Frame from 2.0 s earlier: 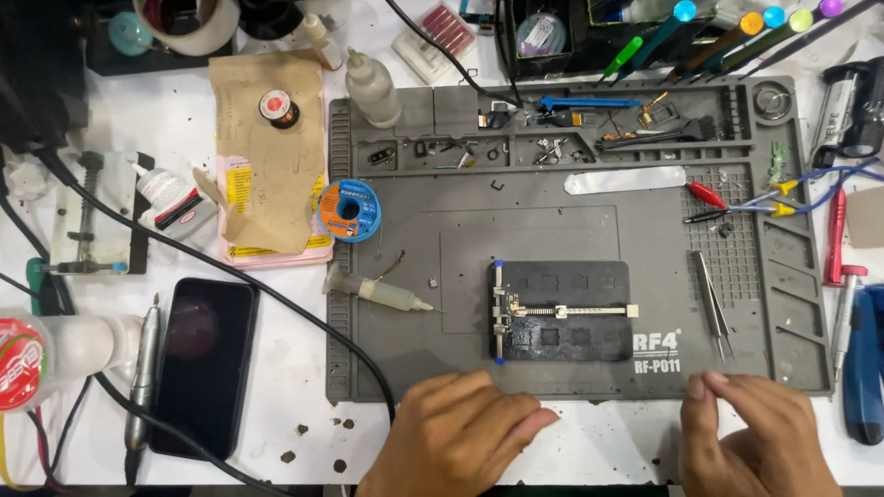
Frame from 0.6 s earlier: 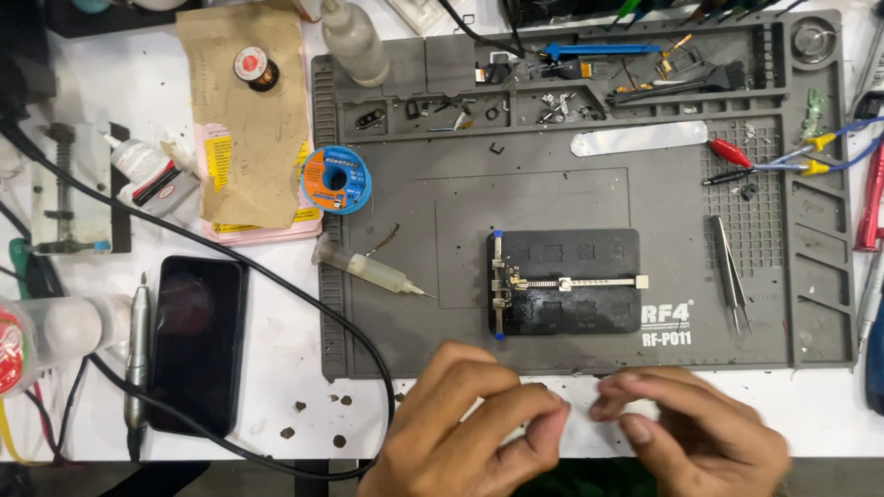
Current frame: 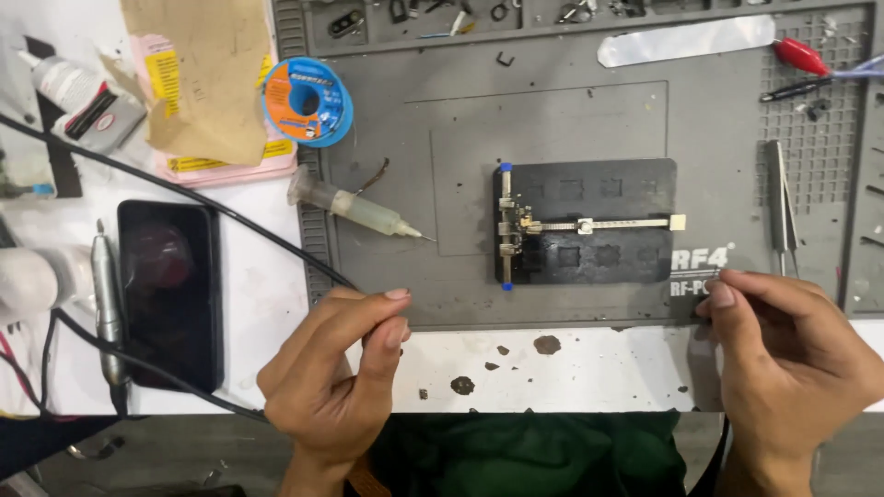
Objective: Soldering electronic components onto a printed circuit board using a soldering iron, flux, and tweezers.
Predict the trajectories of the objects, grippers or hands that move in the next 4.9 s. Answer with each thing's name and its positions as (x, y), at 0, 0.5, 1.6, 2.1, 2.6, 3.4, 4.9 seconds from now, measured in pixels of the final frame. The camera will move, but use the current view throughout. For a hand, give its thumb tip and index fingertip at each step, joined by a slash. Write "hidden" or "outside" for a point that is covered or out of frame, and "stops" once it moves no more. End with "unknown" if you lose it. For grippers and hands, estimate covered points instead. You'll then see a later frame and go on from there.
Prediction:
metal tweezers: (783, 207) (783, 207) (783, 207) (783, 207) (783, 207) (783, 207) (765, 218)
tiny metal connector component: hidden hidden hidden hidden (786, 470) outside (734, 417)
left hand: (399, 320)/(399, 297) (423, 416)/(420, 395) (438, 404)/(418, 385) (502, 422)/(503, 424) (791, 460)/(791, 469) outside/(834, 489) (737, 421)/(718, 405)
right hand: (723, 274)/(735, 270) (728, 288)/(738, 285) (672, 322)/(684, 322) (641, 372)/(653, 353) (787, 485)/(798, 449) outside/(766, 471) (757, 247)/(798, 221)

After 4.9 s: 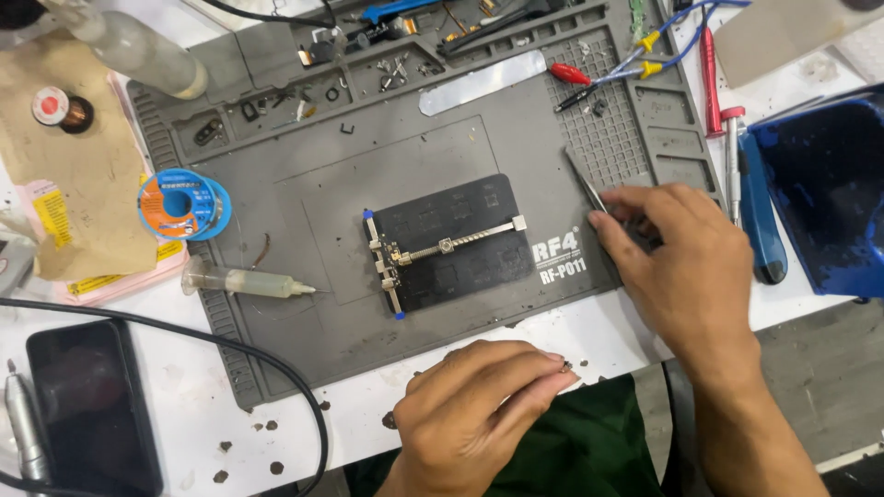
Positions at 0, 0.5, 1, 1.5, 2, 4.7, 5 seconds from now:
metal tweezers: (594, 197) (719, 367) (539, 392) (533, 394) (518, 369) (476, 347) (474, 348)
black soldering iron: hidden hidden hidden hidden hidden (809, 300) (668, 347)
tiny metal connector component: (566, 366) (525, 381) (507, 383) (509, 390) (519, 359) (517, 317) (518, 314)
left hand: (571, 369)/(551, 359) (531, 395)/(515, 374) (498, 401)/(486, 379) (502, 404)/(490, 383) (487, 385)/(471, 353) (490, 338)/(513, 343) (492, 342)/(509, 334)
right hand: (595, 222)/(616, 193) (730, 354)/(698, 313) (520, 403)/(529, 370) (522, 403)/(528, 372) (519, 390)/(518, 372) (846, 372)/(830, 362) (611, 328)/(637, 313)

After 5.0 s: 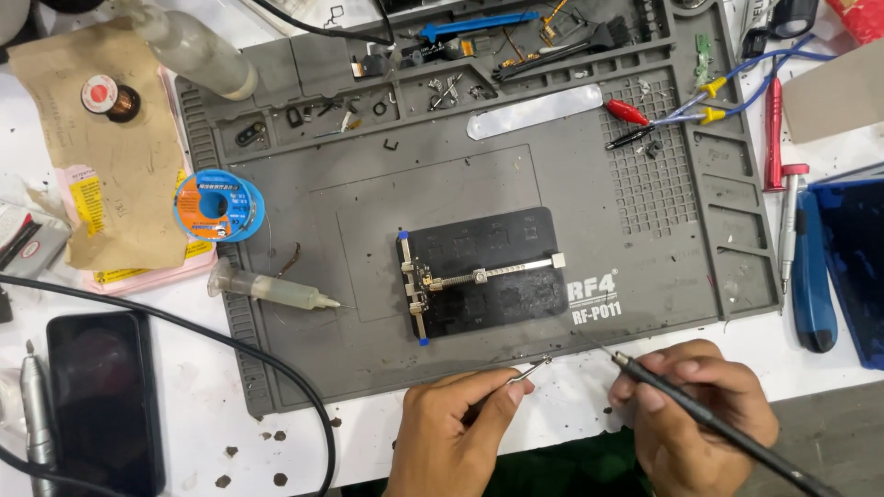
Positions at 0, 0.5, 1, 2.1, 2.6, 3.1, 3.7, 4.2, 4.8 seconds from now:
black soldering iron: (704, 417) (696, 420) (690, 433) stops
right hand: (643, 386)/(673, 374) (609, 384)/(622, 375) (598, 387)/(615, 394) (598, 389)/(613, 393) (601, 381)/(620, 389) (609, 391)/(620, 400) (600, 389)/(612, 400) (601, 386)/(615, 397) (605, 384)/(618, 395)

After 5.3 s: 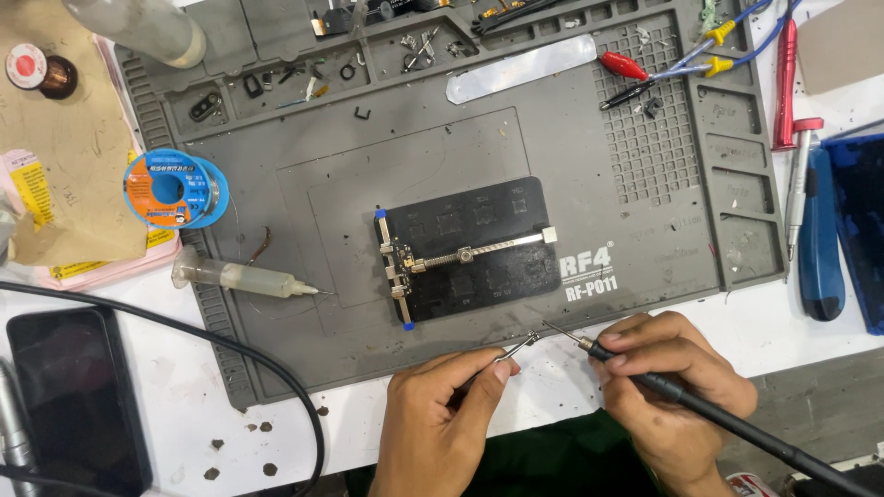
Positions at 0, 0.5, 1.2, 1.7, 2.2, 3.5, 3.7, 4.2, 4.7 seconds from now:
metal tweezers: (492, 364) (492, 365) (348, 309) (331, 305) stops
tiny metal connector component: (533, 337) (533, 338) (382, 291) (399, 284) stops
left hand: (502, 363)/(521, 358) (504, 366)/(521, 359) (333, 315)/(337, 315) (303, 292)/(353, 276) (307, 287)/(357, 270) (299, 289)/(354, 264) (298, 292)/(355, 266) (303, 289)/(356, 271) (309, 294)/(354, 274)
right hand: (602, 353)/(613, 366) (605, 352)/(635, 351) (605, 340)/(628, 352) stops

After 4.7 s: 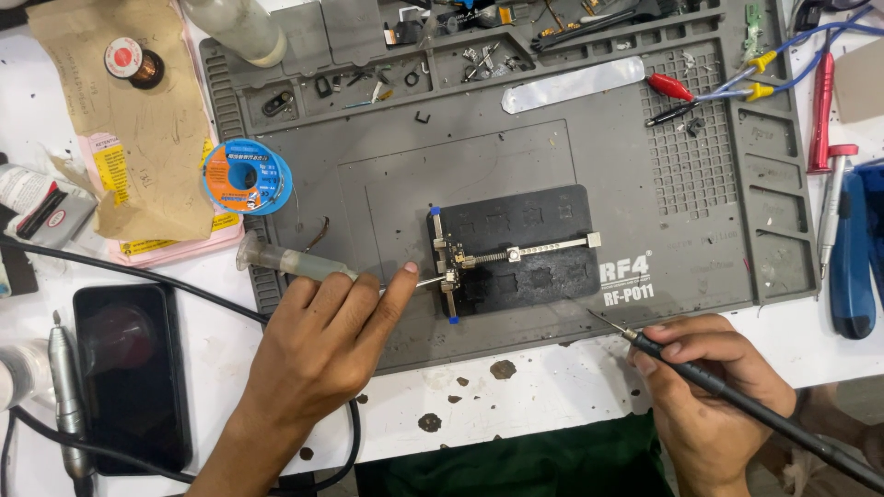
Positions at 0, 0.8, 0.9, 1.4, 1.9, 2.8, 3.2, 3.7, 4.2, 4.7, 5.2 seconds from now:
metal tweezers: (384, 290) (391, 292) (392, 292) (393, 291) (393, 291) (399, 332) (359, 349) stops
black soldering iron: (729, 393) (729, 393) (729, 393) (729, 393) (728, 394) (723, 386) (718, 369) (727, 370) (715, 364) (720, 369) (539, 400)
flux syringe: (298, 262) (298, 262) (298, 262) (298, 262) (298, 262) (298, 262) (298, 262) (375, 167) stops
blue spool of solder wire: (246, 177) (246, 177) (246, 177) (246, 177) (246, 177) (246, 177) (246, 177) (246, 177) (246, 177) (227, 183) (238, 197)
short strip of copper desoldering braid: (320, 235) (320, 235) (320, 235) (320, 235) (320, 235) (320, 235) (320, 235) (314, 237) (308, 239) (337, 156) (337, 156)
left hand: (367, 282)/(409, 267) (372, 286)/(419, 265) (374, 284)/(420, 266) (377, 285)/(421, 264) (381, 288)/(420, 265) (396, 343)/(393, 337) (312, 304)/(316, 285) (387, 190)/(371, 148) (342, 304)/(336, 320) (333, 281)/(328, 295) (428, 339)/(426, 305)
right hand: (641, 341)/(666, 355) (638, 342)/(666, 355) (638, 341)/(665, 356) (640, 340)/(666, 355) (639, 344)/(665, 355) (646, 344)/(669, 353) (631, 331)/(661, 339) (631, 324)/(661, 334) (638, 324)/(666, 338) (622, 310)/(639, 331) (461, 346)/(442, 322)

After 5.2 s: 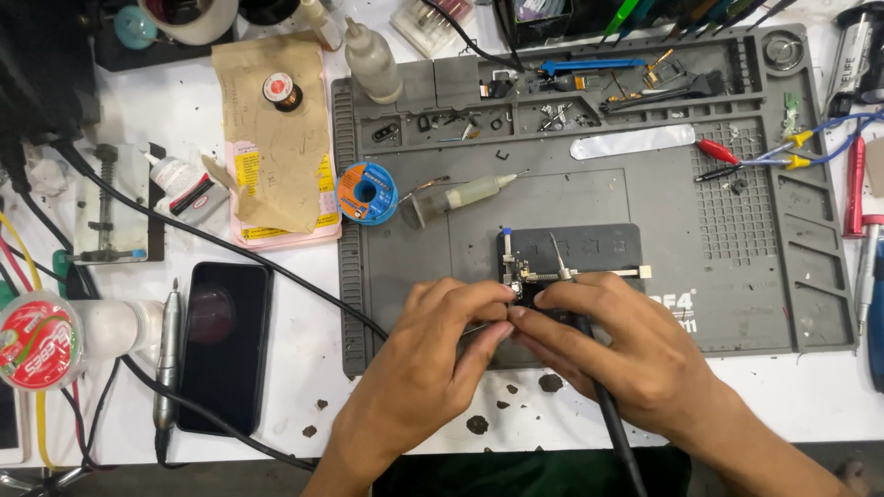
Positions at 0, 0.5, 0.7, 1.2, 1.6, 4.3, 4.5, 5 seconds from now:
metal tweezers: (472, 329) (472, 329) (472, 329) (472, 329) hidden (553, 432) (643, 371) (777, 406)
black soldering iron: (601, 387) (729, 313) (737, 294) (689, 200) (675, 220) hidden hidden hidden
flux syringe: (460, 196) (460, 196) (460, 196) (460, 196) (460, 196) hidden (554, 425) (578, 389)
left hand: (503, 328)/(508, 296) (472, 310)/(471, 306) (466, 319)/(461, 319) (478, 299)/(478, 300) (476, 293)/(475, 295) (534, 429)/(512, 434) (566, 416)/(555, 404) (586, 409)/(604, 337)
right hand: (530, 338)/(521, 311) (628, 258)/(655, 239) (646, 247)/(661, 246) (619, 235)/(629, 194) (597, 256)/(605, 239) (632, 441)/(626, 404) (590, 431)/(572, 387) (698, 406)/(721, 364)

